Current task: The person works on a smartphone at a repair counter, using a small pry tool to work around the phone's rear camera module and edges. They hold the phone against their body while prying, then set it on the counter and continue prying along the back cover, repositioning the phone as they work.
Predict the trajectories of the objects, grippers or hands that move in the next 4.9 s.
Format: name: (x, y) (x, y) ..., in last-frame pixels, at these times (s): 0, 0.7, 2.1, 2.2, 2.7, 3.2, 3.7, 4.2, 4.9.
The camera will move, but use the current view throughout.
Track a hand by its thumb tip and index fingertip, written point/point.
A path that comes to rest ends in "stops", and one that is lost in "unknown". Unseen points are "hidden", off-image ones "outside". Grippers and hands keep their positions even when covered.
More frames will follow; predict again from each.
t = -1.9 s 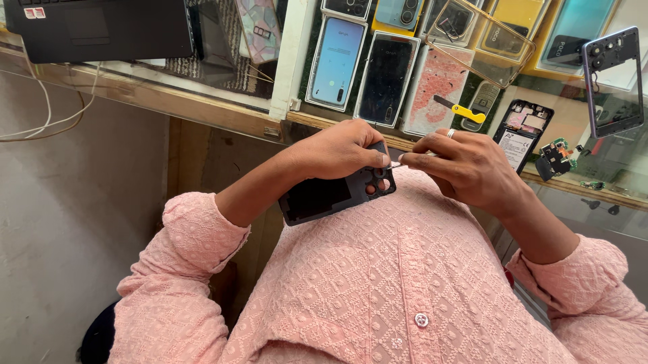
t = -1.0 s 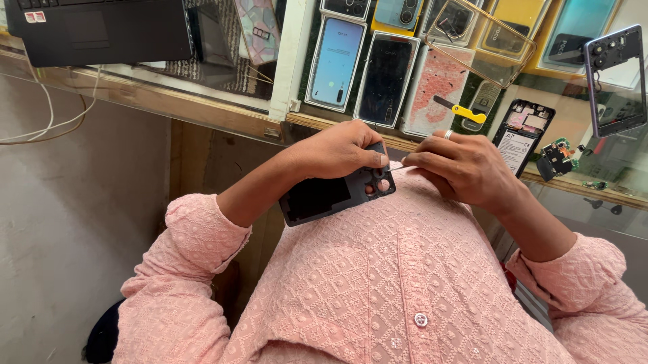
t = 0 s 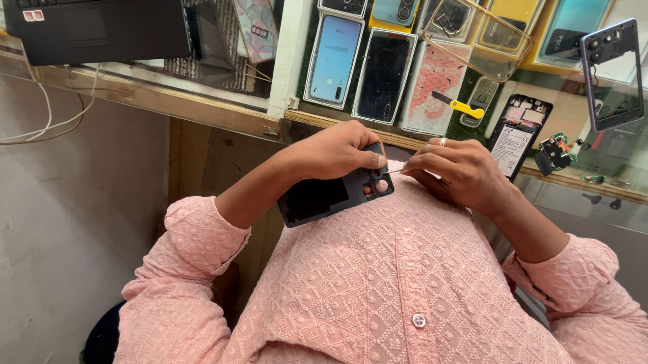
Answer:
dark phone back cover: (336, 192) (337, 193) (337, 197) (337, 198) (336, 197) (344, 170) (351, 162) stops
metal tweezers: (413, 168) (414, 167) (415, 174) (414, 174) (413, 174) (432, 153) (425, 142) stops
left hand: (385, 164)/(382, 170) (386, 163)/(382, 171) (385, 165)/(384, 175) (384, 167)/(384, 174) (384, 162)/(379, 175) (384, 117)/(388, 130) (388, 106)/(395, 112) (384, 108)/(391, 116) (382, 109)/(394, 118)
right hand: (405, 176)/(407, 167) (407, 172)/(403, 165) (412, 180)/(398, 170) (410, 179)/(397, 171) (407, 179)/(396, 167) (413, 140)/(416, 129) (403, 131)/(403, 120) stops

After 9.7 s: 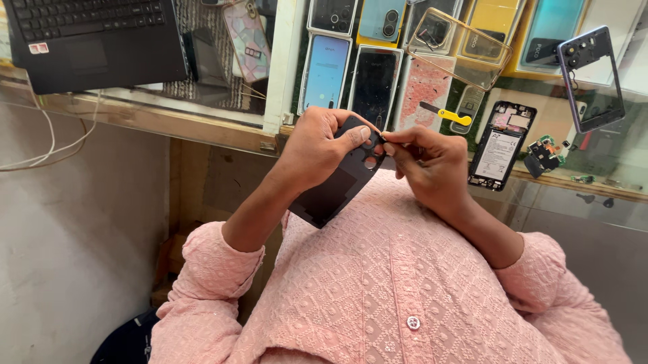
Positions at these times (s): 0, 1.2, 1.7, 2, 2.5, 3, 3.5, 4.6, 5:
dark phone back cover: (340, 178) (333, 198) (334, 198) (333, 205) (332, 200) (337, 199) (341, 191) (369, 167) (410, 168)
metal tweezers: (410, 151) (406, 174) (408, 172) (407, 180) (411, 172) (398, 156) (401, 147) (417, 120) (450, 119)
left hand: (370, 129)/(378, 136) (377, 169)/(372, 175) (377, 170)/(374, 172) (377, 175)/(376, 176) (379, 166)/(373, 177) (373, 153)/(365, 166) (369, 141)/(366, 151) (409, 117)/(399, 128) (441, 117)/(435, 128)
right hand: (388, 145)/(384, 141) (410, 175)/(384, 171) (403, 173)/(393, 166) (402, 183)/(392, 177) (396, 174)/(394, 166) (380, 160)/(385, 157) (383, 150)/(384, 149) (407, 122)/(413, 119) (438, 131)/(448, 122)

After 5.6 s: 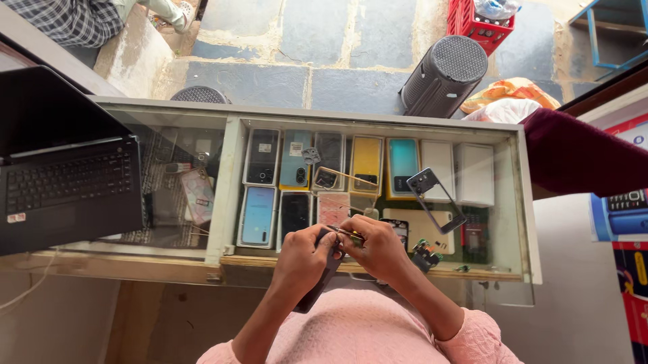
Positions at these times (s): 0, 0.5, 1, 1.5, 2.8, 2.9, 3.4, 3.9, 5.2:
dark phone back cover: (323, 275) (301, 269) (297, 252) (303, 243) (313, 234) (313, 236) (321, 238) (317, 241) (311, 255)
metal tweezers: (348, 235) (338, 231) (330, 218) (350, 221) hidden hidden hidden hidden (355, 240)
left hand: (333, 234)/(334, 244) (317, 222)/(318, 230) (312, 210)/(313, 216) (318, 209)/(322, 217) (306, 197)/(318, 195) (312, 202)/(324, 194) (323, 203)/(332, 203) (323, 212)/(325, 207) (313, 224)/(320, 216)
right hand: (339, 237)/(342, 231) (327, 223)/(332, 226) (322, 218)/(329, 216) (344, 217)/(346, 218) (336, 219)/(335, 226) (334, 219)/(333, 226) (340, 216)/(339, 229) (337, 217)/(336, 230) (348, 236)/(352, 231)

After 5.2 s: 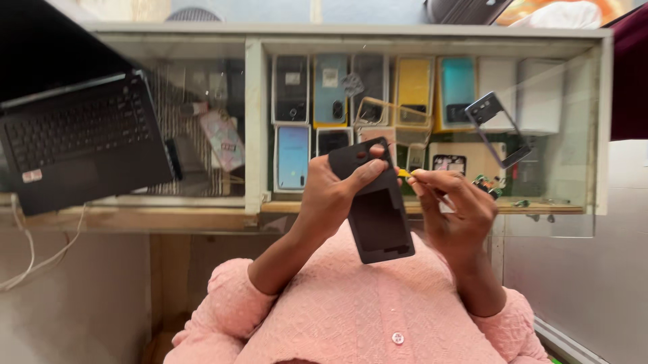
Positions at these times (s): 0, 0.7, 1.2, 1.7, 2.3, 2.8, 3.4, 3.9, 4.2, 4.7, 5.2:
dark phone back cover: (375, 202) (368, 200) (308, 217) (271, 224) (270, 228) (273, 225) (273, 226) (274, 225) (274, 225) (274, 225) (224, 238)
metal tweezers: (425, 182) (404, 176) (385, 197) (392, 198) (399, 172) (413, 173) (458, 139) (428, 138) stops
yellow-handled pry tool: (403, 173) (403, 173) (403, 173) (403, 173) (391, 181) (400, 177) (439, 141) (443, 139) (445, 137) stops
clear yellowed phone case: (393, 120) (393, 120) (393, 120) (393, 120) (393, 120) (393, 120) (393, 120) (399, 106) (415, 98) stops
left hand: (377, 166)/(382, 157) (375, 167)/(379, 154) (314, 189)/(315, 183) (265, 197)/(272, 200) (260, 205)/(264, 204) (263, 201)/(267, 203) (264, 201)/(268, 202) (265, 201)/(269, 203) (266, 200)/(269, 202) (266, 202)/(270, 203) (205, 218)/(210, 218)
right hand: (415, 178)/(421, 173) (403, 174)/(402, 170) (379, 199)/(376, 192) (382, 192)/(381, 185) (400, 175)/(398, 166) (405, 168)/(408, 166) (458, 129)/(462, 129) (418, 123)/(420, 124) (420, 123)/(419, 112) (377, 147)/(390, 119) (343, 156)/(356, 109)

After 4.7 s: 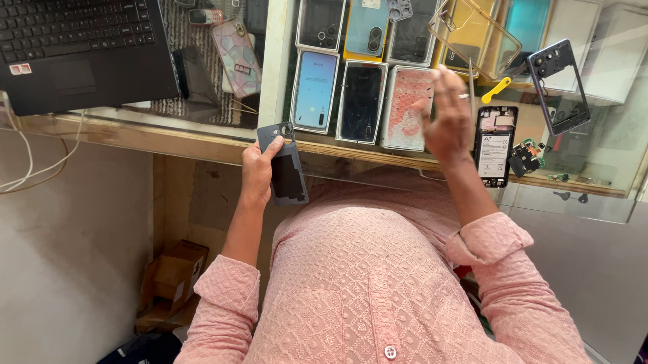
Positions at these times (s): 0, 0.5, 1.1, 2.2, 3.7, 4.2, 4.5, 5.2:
dark phone back cover: (285, 165) (230, 170) (242, 177) (254, 154) (240, 143) (326, 130) (356, 122) (355, 112)
metal tweezers: (471, 85) (471, 85) (471, 85) (471, 85) (471, 85) (471, 85) (471, 82) (428, 112)
left hand: (279, 138)/(283, 140) (212, 146)/(218, 147) (225, 152)/(230, 152) (237, 124)/(241, 123) (217, 116)/(220, 116) (327, 101)/(331, 98) (368, 94)/(367, 92) (416, 125)/(418, 133)
right hand: (412, 92)/(434, 60) (371, 98)/(397, 41) (337, 166)/(330, 103) (333, 216)/(317, 174) (297, 211)/(285, 206) (413, 130)/(419, 133) (459, 79)/(475, 75) (427, 107)/(424, 107)

